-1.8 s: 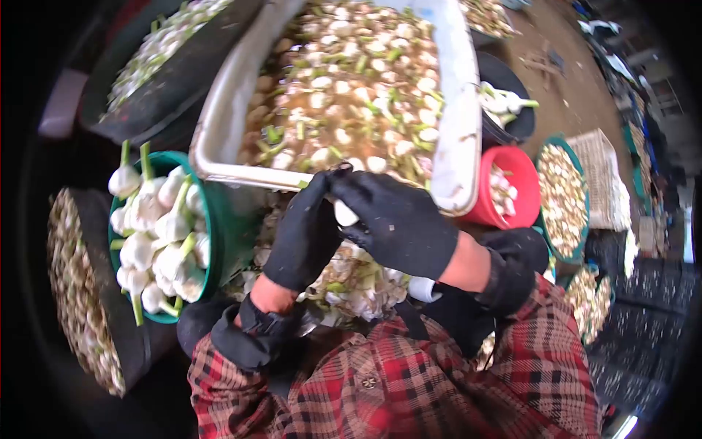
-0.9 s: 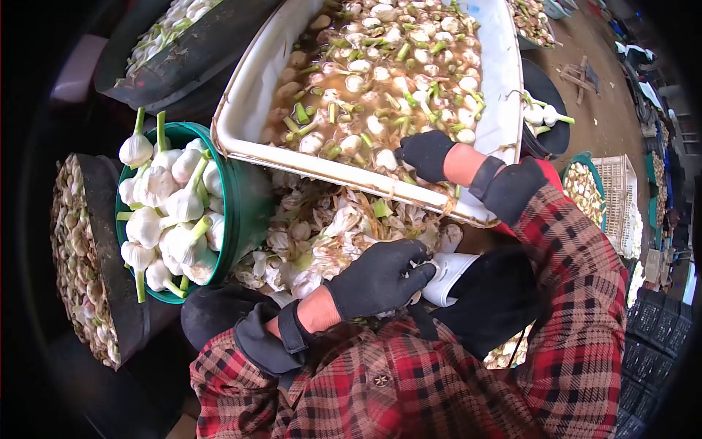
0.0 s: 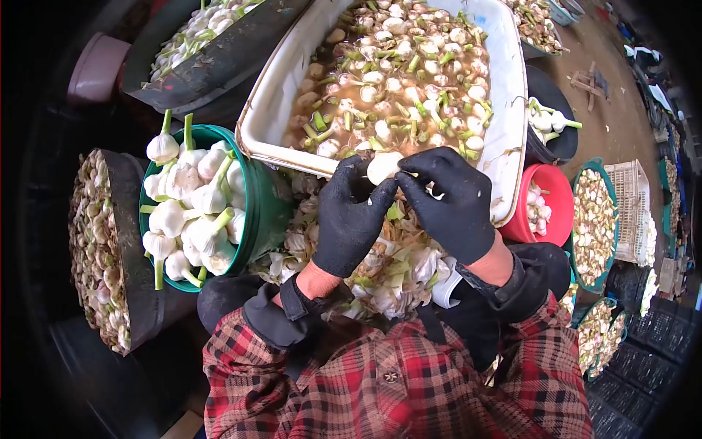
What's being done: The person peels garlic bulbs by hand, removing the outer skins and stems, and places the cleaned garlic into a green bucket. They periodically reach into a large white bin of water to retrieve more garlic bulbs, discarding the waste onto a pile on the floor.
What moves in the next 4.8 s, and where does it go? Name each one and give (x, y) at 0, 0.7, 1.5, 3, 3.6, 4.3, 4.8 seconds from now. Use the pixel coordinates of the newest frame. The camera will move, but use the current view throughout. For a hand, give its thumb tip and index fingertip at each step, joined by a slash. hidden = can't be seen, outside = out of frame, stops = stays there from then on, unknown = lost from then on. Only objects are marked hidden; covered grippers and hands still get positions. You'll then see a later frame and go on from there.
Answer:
small white garlic bulb: (384, 168) (391, 182) (396, 188) (392, 202) (578, 187) hidden hidden
white garlic bulb: hidden hidden hidden hidden hidden (446, 150) (388, 167)
left hand: (392, 182)/(377, 160) (391, 192)/(391, 163) (401, 198)/(399, 180) (395, 204)/(394, 189) (428, 289)/(417, 274) (424, 226)/(428, 219) (390, 178)/(383, 155)
right hand: (408, 179)/(410, 165) (446, 165)/(448, 163) (419, 192)/(422, 187) (409, 223)/(418, 193) (583, 190)/(590, 178) (455, 145)/(452, 139) (420, 170)/(421, 153)

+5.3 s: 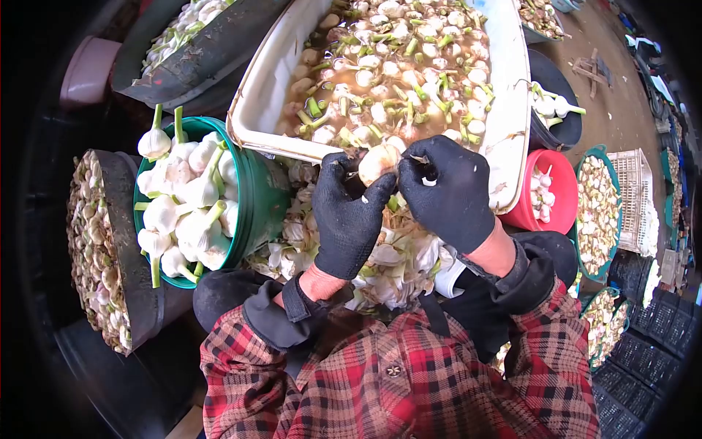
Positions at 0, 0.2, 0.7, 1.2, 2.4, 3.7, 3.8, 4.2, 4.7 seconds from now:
white garlic bulb: (378, 166) (389, 165) (396, 167) (401, 189) (407, 202) (568, 179) hidden hidden hidden
left hand: (387, 177)/(362, 158) (387, 175)/(377, 147) (389, 170)/(397, 146) (413, 208)/(403, 180) (411, 222)/(408, 171) (435, 282)/(425, 257) (433, 284)/(426, 256) (434, 243)/(428, 235) (422, 206)/(423, 210)
right hand: (412, 163)/(414, 161) (436, 155)/(432, 155) (426, 168)/(425, 153) (428, 182)/(428, 175) (426, 171)/(430, 171) (564, 178)/(570, 164) (524, 163)/(528, 147) (420, 161)/(432, 159) (409, 174)/(426, 167)

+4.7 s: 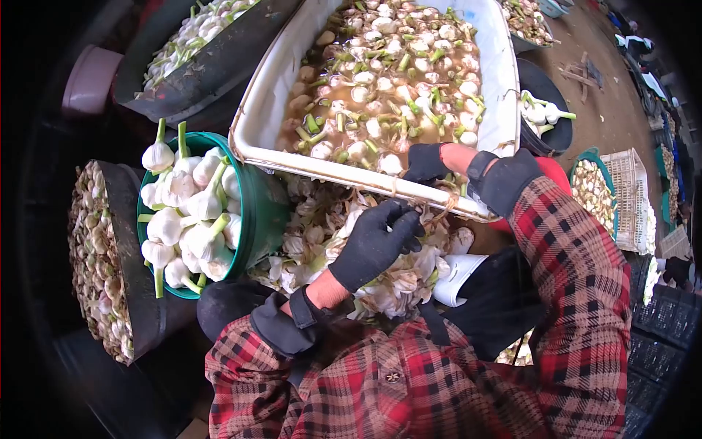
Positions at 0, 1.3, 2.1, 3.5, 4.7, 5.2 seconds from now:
large garlic bulb with long green stem: hidden (427, 149) (410, 172) (395, 183) (402, 203) (409, 225)
left hand: (417, 215)/(418, 219) (469, 347)/(485, 321) (387, 172)/(391, 158) (389, 191)/(388, 154) (408, 229)/(402, 182) (412, 234)/(411, 189)
right hand: (404, 186)/(420, 179) (447, 177)/(451, 164) (439, 175)/(429, 153) (450, 149)/(451, 150) (422, 192)/(426, 188) (427, 191)/(429, 192)

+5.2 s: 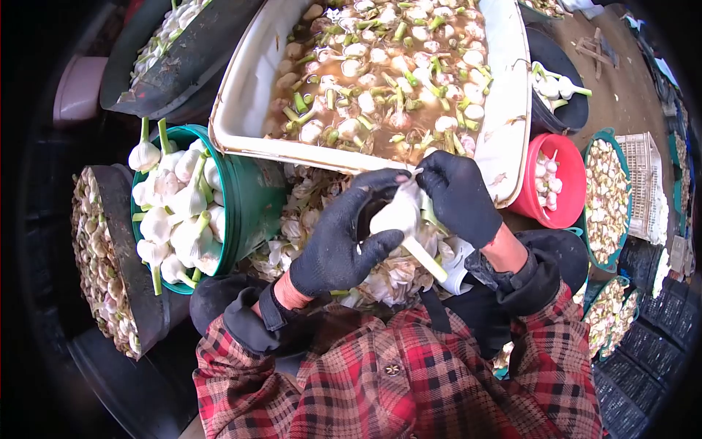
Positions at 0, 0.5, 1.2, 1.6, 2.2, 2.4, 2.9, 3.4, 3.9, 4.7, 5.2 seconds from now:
large garlic bulb with long green stem: (397, 217) (390, 227) (311, 199) (344, 228) (339, 202) (329, 189) (331, 190) (333, 187) (337, 192) (340, 204) (344, 228)
garlic bulb with green stem: hidden hidden hidden hidden (336, 142) (333, 145) (347, 157) (353, 154) (365, 165) (367, 173) (375, 178)
left hand: (397, 232)/(397, 178) (402, 241)/(398, 198) (320, 170)/(329, 167) (350, 182)/(366, 167) (347, 158)/(330, 135) (347, 162)/(320, 130) (356, 171)/(332, 136) (357, 171)/(339, 138) (364, 181)/(355, 147) (369, 187)/(355, 153) (361, 194)/(358, 152)
right hand: (421, 176)/(423, 177) (404, 216)/(404, 201) (383, 162)/(380, 147) (353, 141)/(348, 126) (361, 155)/(352, 113) (359, 153)/(352, 121) (376, 149)/(372, 139) (381, 156)/(382, 151) (396, 160)/(398, 154) (383, 134)/(360, 139) (421, 120)/(422, 123)

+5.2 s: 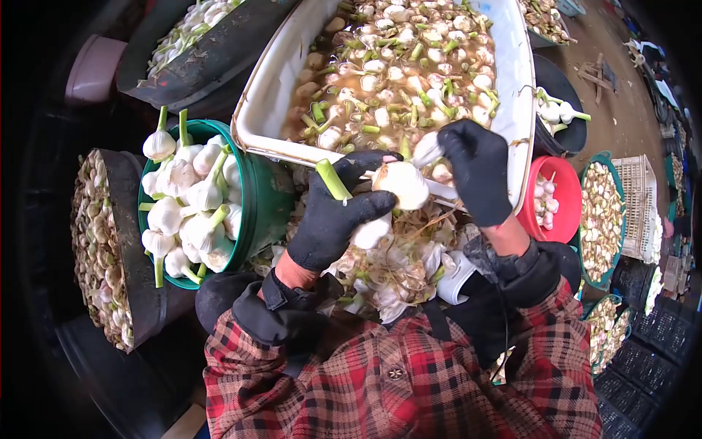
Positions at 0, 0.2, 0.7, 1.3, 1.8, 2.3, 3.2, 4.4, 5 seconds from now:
large garlic bulb with long green stem: (370, 228) (364, 223) (375, 227) (378, 236) (391, 227) (377, 198) hidden hidden hidden
garlic bulb with green stem: (401, 184) (398, 185) (396, 173) (398, 186) (409, 206) (402, 189) (415, 265) hidden hidden
left hand: (389, 198)/(386, 160) (386, 199)/(390, 158) (397, 188)/(394, 156) (405, 207)/(397, 167) (404, 230)/(406, 148) (411, 212)/(391, 166) (402, 280)/(425, 244) (394, 189)/(384, 180) (385, 168)/(379, 164)
right hand: (441, 137)/(442, 140) (465, 131)/(458, 123) (422, 173)/(423, 163) (422, 181)/(423, 172) (424, 185)/(424, 179) (417, 187)/(424, 181) (451, 167)/(455, 161) (384, 122)/(376, 112) (406, 130)/(378, 115)

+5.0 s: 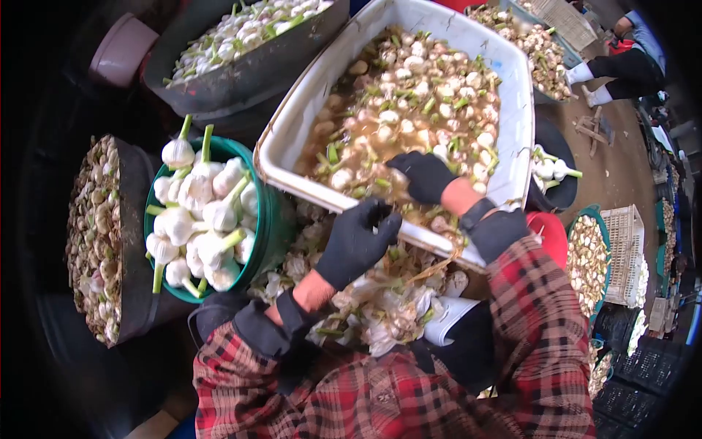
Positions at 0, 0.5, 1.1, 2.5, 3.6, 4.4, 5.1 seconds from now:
garlic bulb with green stem: hidden hidden (390, 194) (399, 218) (412, 232) (401, 282) hidden
left hand: (396, 220)/(390, 214) (401, 222)/(396, 213) (389, 205)/(381, 195) (394, 230)/(396, 199) (411, 262)/(405, 232) (394, 279)/(409, 246) (276, 156)/(307, 145)
right hand: (413, 183)/(390, 165) (410, 186)/(401, 163) (419, 219)/(421, 177) (453, 202)/(448, 195) (426, 219)/(425, 212) (459, 200)/(464, 198) (396, 199)/(386, 182)

